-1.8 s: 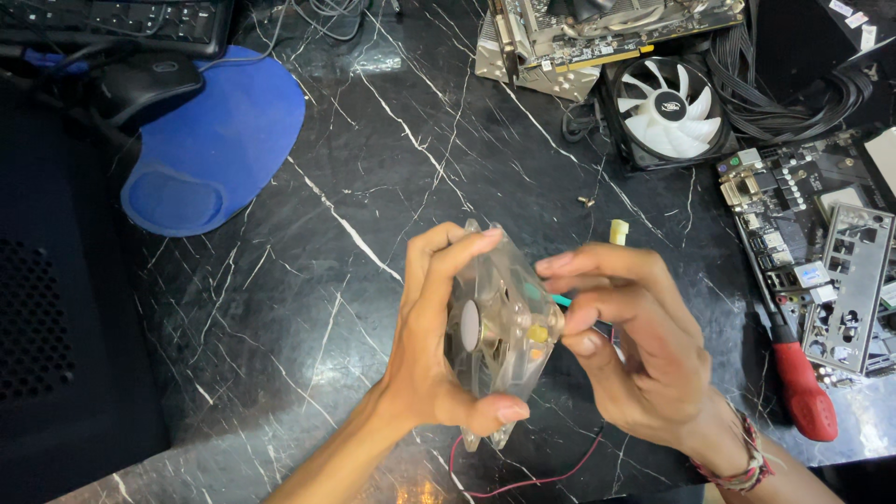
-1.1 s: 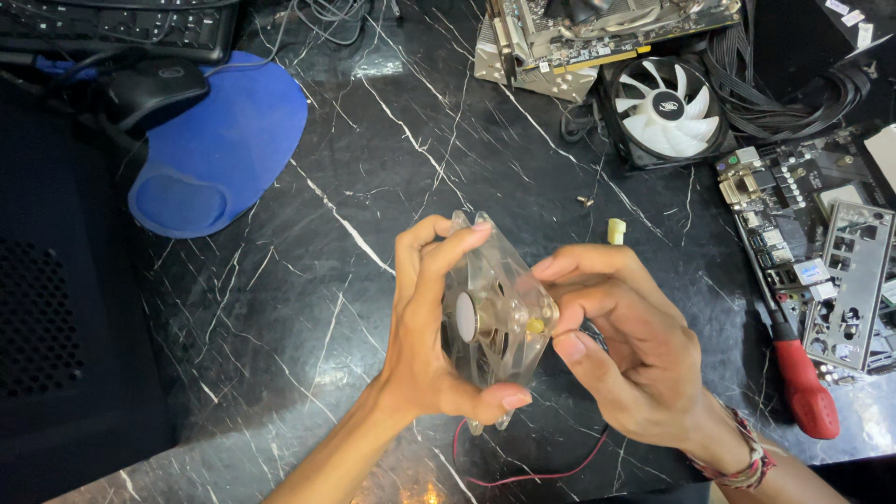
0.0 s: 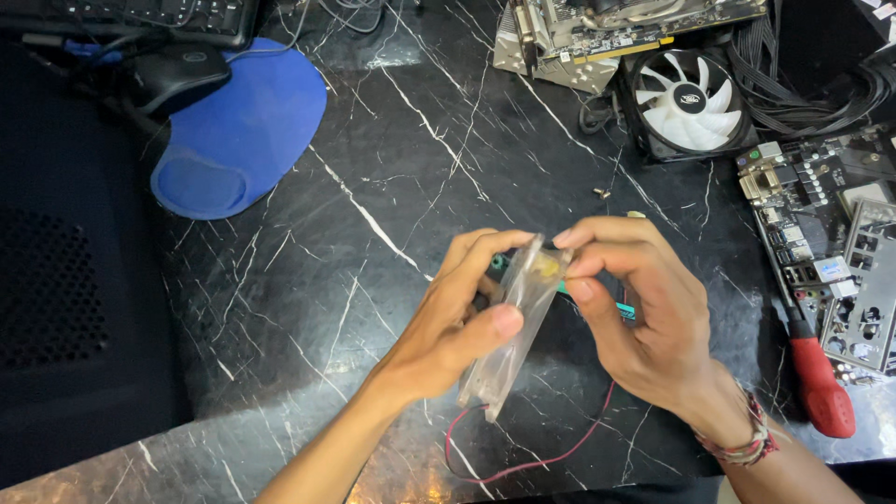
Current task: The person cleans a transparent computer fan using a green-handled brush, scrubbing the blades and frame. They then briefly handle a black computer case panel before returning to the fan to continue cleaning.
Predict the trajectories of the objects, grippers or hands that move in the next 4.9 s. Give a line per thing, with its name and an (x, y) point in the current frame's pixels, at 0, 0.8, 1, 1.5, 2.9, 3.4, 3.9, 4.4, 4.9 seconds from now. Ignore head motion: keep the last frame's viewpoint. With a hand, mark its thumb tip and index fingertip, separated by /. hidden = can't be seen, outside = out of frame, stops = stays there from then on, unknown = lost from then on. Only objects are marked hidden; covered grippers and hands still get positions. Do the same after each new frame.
transparent computer fan: (515, 325) (450, 277) (468, 275) (483, 278) (456, 268) (453, 274) (450, 263) (483, 234) (503, 249)
left hand: (514, 320)/(538, 251) (392, 235)/(498, 217) (412, 239)/(515, 235) (433, 247)/(535, 247) (370, 219)/(476, 193) (368, 223)/(463, 190) (345, 233)/(438, 190) (404, 204)/(480, 179) (440, 231)/(511, 259)
right hand: (585, 288)/(575, 277) (515, 364)/(525, 314) (531, 333)/(543, 292) (551, 342)/(557, 296) (524, 371)/(519, 367) (526, 368)/(522, 361) (526, 339)/(526, 336) (555, 320)/(582, 263) (550, 318)/(571, 258)

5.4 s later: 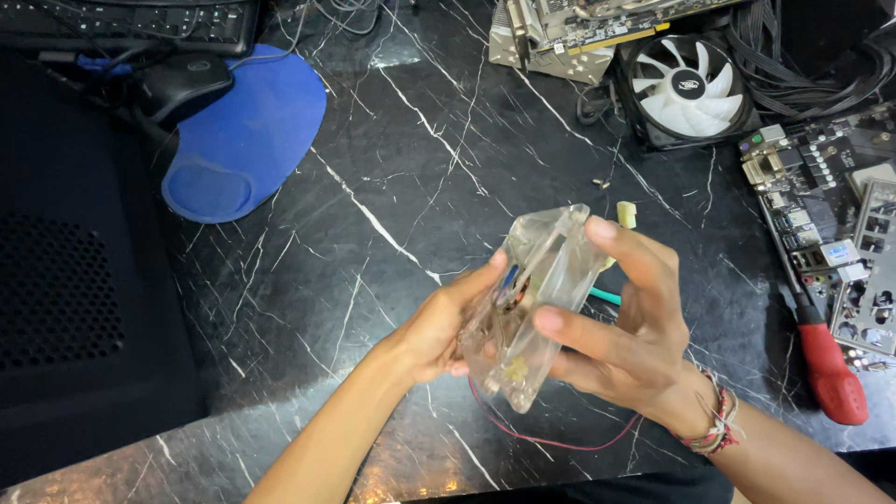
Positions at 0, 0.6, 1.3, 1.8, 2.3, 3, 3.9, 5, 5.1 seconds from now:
transparent computer fan: (533, 301) (534, 315) (510, 248) (504, 237) (505, 238) (506, 240) (499, 236) stops
left hand: (506, 257)/(530, 320) (510, 262)/(535, 330) (436, 225)/(511, 255) (424, 260)/(450, 187) (436, 266)/(457, 190) (439, 269)/(458, 198) (423, 248)/(452, 183) stops
right hand: (524, 353)/(545, 322) (520, 369)/(546, 347) (596, 335)/(580, 271) (573, 289)/(568, 266) (561, 284)/(569, 276) (574, 276)/(567, 276) (568, 292)/(556, 282) (559, 301)/(550, 286) (559, 294)/(548, 286)

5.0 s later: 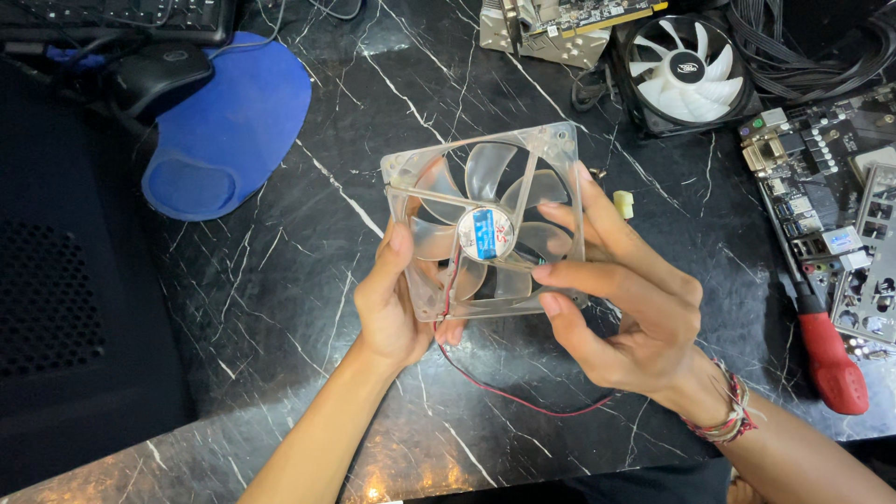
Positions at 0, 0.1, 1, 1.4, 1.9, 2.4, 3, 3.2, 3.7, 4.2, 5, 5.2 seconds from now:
transparent computer fan: (486, 228) (488, 229) (552, 293) (552, 290) (550, 295) (550, 296) (553, 339) (561, 357) (569, 366) (555, 322) (494, 248) (435, 211)
left hand: (403, 236)/(442, 171) (410, 239)/(446, 174) (495, 313)/(522, 234) (502, 306)/(506, 277) (505, 318)/(487, 311) (488, 314)/(484, 312) (486, 308)/(531, 321) (491, 321)/(470, 356) (522, 324)/(471, 372) (491, 276)/(500, 331) (440, 219)/(462, 218) (402, 204)/(439, 204)
right hand: (554, 297)/(545, 282) (554, 290)/(542, 283) (570, 292)/(598, 228) (562, 297)/(591, 248) (558, 307)/(592, 260) (557, 306)/(592, 259) (586, 279)/(572, 261) (576, 270)/(562, 269) (562, 270)/(541, 282) (579, 238)/(559, 243) (628, 203)/(604, 217) (560, 293)/(579, 273)

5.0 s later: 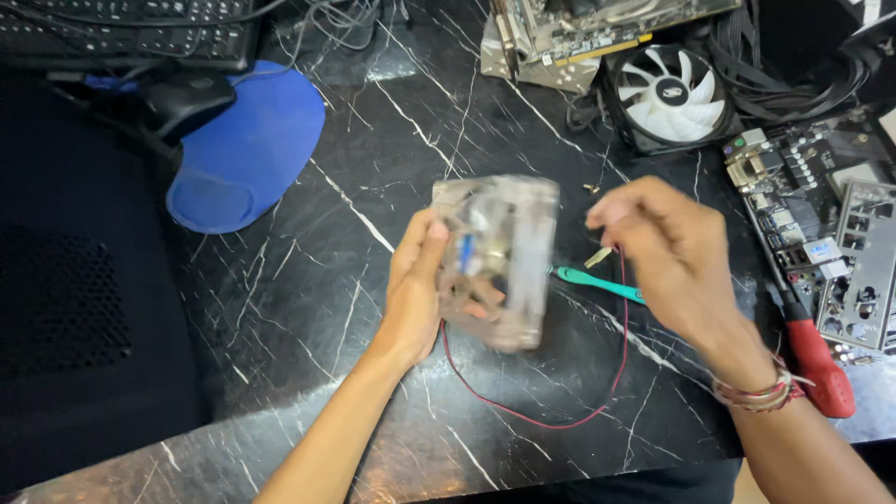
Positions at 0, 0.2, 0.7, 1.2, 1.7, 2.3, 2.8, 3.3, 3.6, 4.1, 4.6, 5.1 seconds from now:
transparent computer fan: (494, 259) (439, 225) (425, 204) (501, 272) (513, 287) (513, 281) (513, 280) (504, 280) (504, 283) (508, 272) (515, 278) (520, 289)
green-handled brush: (563, 274) (556, 271) (582, 219) (622, 233) (604, 285) (609, 250) (608, 253) (617, 242) (605, 255) (582, 280) (612, 258) (599, 260)
left hand: (444, 231)/(464, 232) (408, 218)/(443, 218) (399, 212)/(424, 228) (480, 272)/(508, 250) (499, 284)/(512, 250) (502, 279)/(508, 254) (498, 280)/(504, 250) (494, 281)/(506, 251) (494, 283)/(503, 255) (500, 268)/(496, 256) (507, 274)/(496, 254) (514, 282)/(496, 247)
right hand: (617, 216)/(595, 230) (558, 302)/(574, 283) (595, 230)/(592, 215) (620, 239)/(633, 240) (588, 294)/(581, 307) (600, 256)/(584, 273) (598, 262)/(589, 271) (602, 248)/(592, 266) (595, 264)/(581, 276) (551, 296)/(554, 309) (604, 277)/(576, 295) (597, 302)/(567, 308)

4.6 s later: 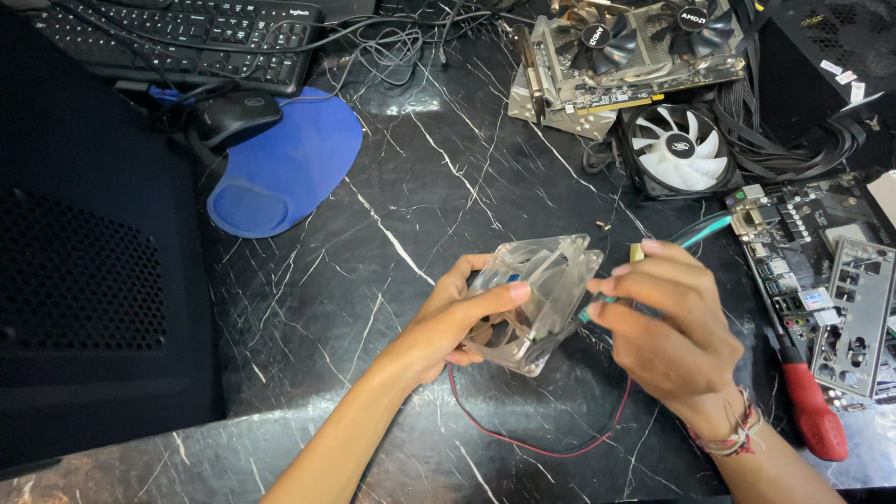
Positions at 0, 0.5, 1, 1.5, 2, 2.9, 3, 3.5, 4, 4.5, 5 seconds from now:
transparent computer fan: (532, 302) (535, 313) (515, 288) (538, 322) (544, 319) (470, 235) (474, 237) (470, 243) (476, 248) (456, 230) (493, 243)
green-handled brush: (627, 287) (616, 288) (630, 278) (652, 301) (638, 328) (638, 272) (628, 280) (600, 293) (591, 295) (632, 273) (645, 265)
left hand: (526, 297)/(514, 279) (532, 305)/(513, 273) (517, 288)/(483, 255) (533, 306)/(522, 319) (538, 303)/(519, 318) (428, 229)/(431, 242) (413, 232)/(426, 237) (405, 236)/(418, 237) (415, 241)/(422, 235) (397, 233)/(416, 238) (439, 241)/(440, 218)
right hand: (618, 305)/(591, 320) (612, 327)/(582, 331) (591, 316)/(590, 321) (613, 298)/(614, 342) (593, 325)/(578, 373) (630, 265)/(615, 285) (608, 271)/(603, 297) (577, 293)/(578, 319) (571, 296)/(568, 318) (617, 268)/(606, 285) (631, 274)/(632, 269)

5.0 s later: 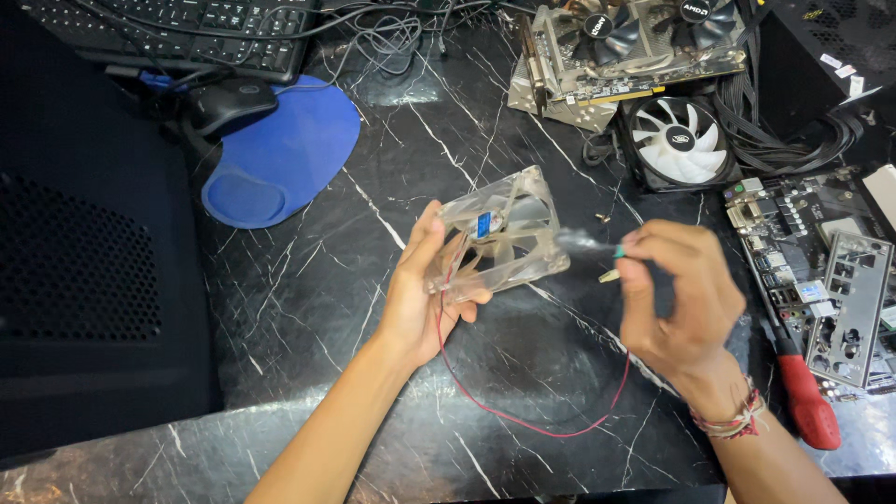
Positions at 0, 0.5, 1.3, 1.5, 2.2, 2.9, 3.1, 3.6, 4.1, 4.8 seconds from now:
transparent computer fan: (494, 232) (496, 232) (495, 239) (492, 236) (488, 236) (488, 233) (497, 242) (508, 245) (493, 221) (507, 230)
green-handled brush: (648, 253) (654, 255) (650, 252) (659, 248) (614, 266) (641, 249) (651, 255) (609, 274) (609, 278) (597, 284)
left hand: (441, 229)/(441, 207) (451, 240)/(442, 207) (459, 248)/(456, 216) (452, 243)/(448, 219) (445, 241)/(443, 214) (441, 239)/(437, 203) (459, 248)/(465, 218) (472, 241)/(457, 217) (458, 235)/(431, 215) (475, 245)/(437, 212)
right hand: (634, 263)/(636, 257) (642, 248)/(619, 266) (626, 251)/(610, 268) (647, 243)/(615, 259) (598, 270)/(575, 283) (628, 253)/(617, 263) (636, 249)/(612, 269) (582, 289)/(567, 301) (585, 279)/(565, 289) (573, 290)/(564, 296)

